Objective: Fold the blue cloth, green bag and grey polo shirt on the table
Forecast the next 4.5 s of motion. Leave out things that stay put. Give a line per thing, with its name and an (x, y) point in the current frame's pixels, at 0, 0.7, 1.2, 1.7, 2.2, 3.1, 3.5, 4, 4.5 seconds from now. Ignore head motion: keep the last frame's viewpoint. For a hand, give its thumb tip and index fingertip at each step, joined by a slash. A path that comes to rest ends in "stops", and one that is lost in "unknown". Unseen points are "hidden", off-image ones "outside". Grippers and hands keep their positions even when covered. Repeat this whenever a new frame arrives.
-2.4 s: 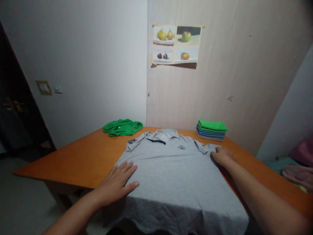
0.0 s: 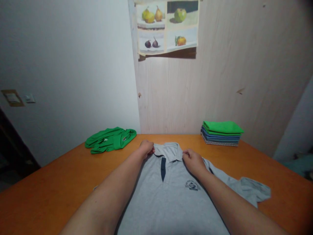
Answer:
grey polo shirt: (169, 206) (176, 205) (172, 197) (170, 196) (168, 196) (170, 190) (169, 204) (170, 202) (167, 200)
left hand: (158, 145)/(156, 146) (159, 151)/(158, 151) (162, 153)/(158, 151) (159, 150)/(158, 149) (160, 167)/(158, 168) (161, 171)/(160, 171) (162, 172)/(162, 171) (162, 168)/(164, 171) (165, 166)/(166, 169)
right hand: (185, 155)/(183, 155) (189, 148)/(189, 149) (176, 146)/(177, 145) (172, 146)/(172, 147) (175, 166)/(168, 162) (172, 171)/(166, 166) (172, 170)/(166, 167) (174, 170)/(169, 169) (174, 164)/(171, 164)

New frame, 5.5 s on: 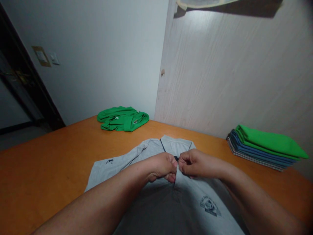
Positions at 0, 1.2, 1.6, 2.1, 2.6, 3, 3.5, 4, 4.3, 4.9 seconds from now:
left hand: (174, 175)/(177, 171) (176, 174)/(177, 168) (178, 174)/(178, 171) (180, 174)/(179, 174) (175, 172)/(175, 168) (177, 172)/(176, 167) (179, 172)/(176, 165) (179, 169)/(177, 164) (175, 168)/(175, 159) (177, 170)/(175, 159)
right hand: (184, 171)/(183, 173) (184, 173)/(182, 171) (182, 173)/(180, 171) (178, 165)/(176, 164) (184, 173)/(181, 170) (184, 176)/(180, 173) (184, 177)/(181, 175) (184, 176)/(180, 174) stops

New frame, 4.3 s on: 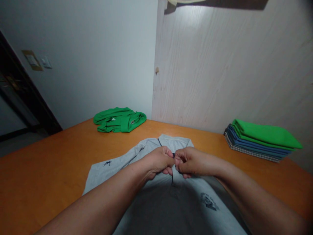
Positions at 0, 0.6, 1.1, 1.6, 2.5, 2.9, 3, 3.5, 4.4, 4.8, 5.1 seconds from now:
right hand: (181, 171)/(178, 169) (181, 172)/(177, 171) (181, 172)/(178, 172) (179, 171)/(178, 171) (177, 169)/(177, 170) (178, 169)/(178, 171) (178, 168)/(178, 170) stops

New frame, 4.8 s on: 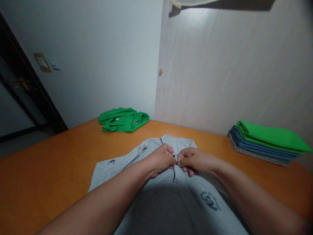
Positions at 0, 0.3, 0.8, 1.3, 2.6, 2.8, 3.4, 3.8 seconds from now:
grey polo shirt: (174, 205) (173, 205) (172, 205) (172, 203) (172, 193) stops
left hand: (174, 164)/(173, 152) (174, 164)/(179, 155) (172, 156)/(173, 160) (175, 159)/(177, 153) (170, 155)/(173, 156) (172, 155)/(175, 155) (175, 155)/(176, 152) (176, 155)/(176, 151)
right hand: (180, 166)/(180, 166) (180, 166)/(183, 168) (183, 147)/(182, 149) (182, 155)/(179, 150) (182, 156)/(180, 155) (182, 155)/(181, 155) (182, 154)/(181, 155) (181, 152)/(182, 151)

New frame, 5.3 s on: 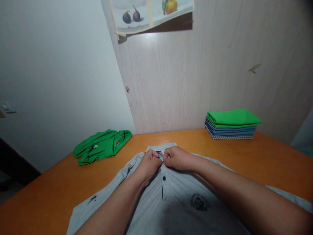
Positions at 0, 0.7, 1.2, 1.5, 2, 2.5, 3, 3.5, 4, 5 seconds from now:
left hand: (161, 164)/(158, 157) (160, 162)/(155, 157) (161, 162)/(160, 155) (161, 163)/(164, 158) (161, 159)/(162, 160) (154, 162)/(157, 158) (154, 160)/(157, 156) (142, 156)/(143, 151) (138, 156)/(139, 155) (157, 156)/(153, 155)
right hand: (168, 163)/(166, 165) (165, 161)/(164, 163) (164, 159)/(169, 161) (166, 159)/(169, 160) (176, 141)/(176, 143) (175, 161)/(171, 157) (168, 159)/(175, 160) (182, 147)/(182, 149) (185, 145)/(185, 146) (167, 155)/(169, 146)

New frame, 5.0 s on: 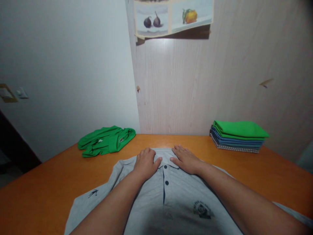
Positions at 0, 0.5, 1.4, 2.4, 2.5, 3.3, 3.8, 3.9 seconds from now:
grey polo shirt: (169, 212) (169, 212) (175, 222) (176, 223) (176, 223) (169, 232) stops
right hand: (171, 158)/(172, 149) (182, 144)/(181, 146) (260, 205)/(265, 205) unknown

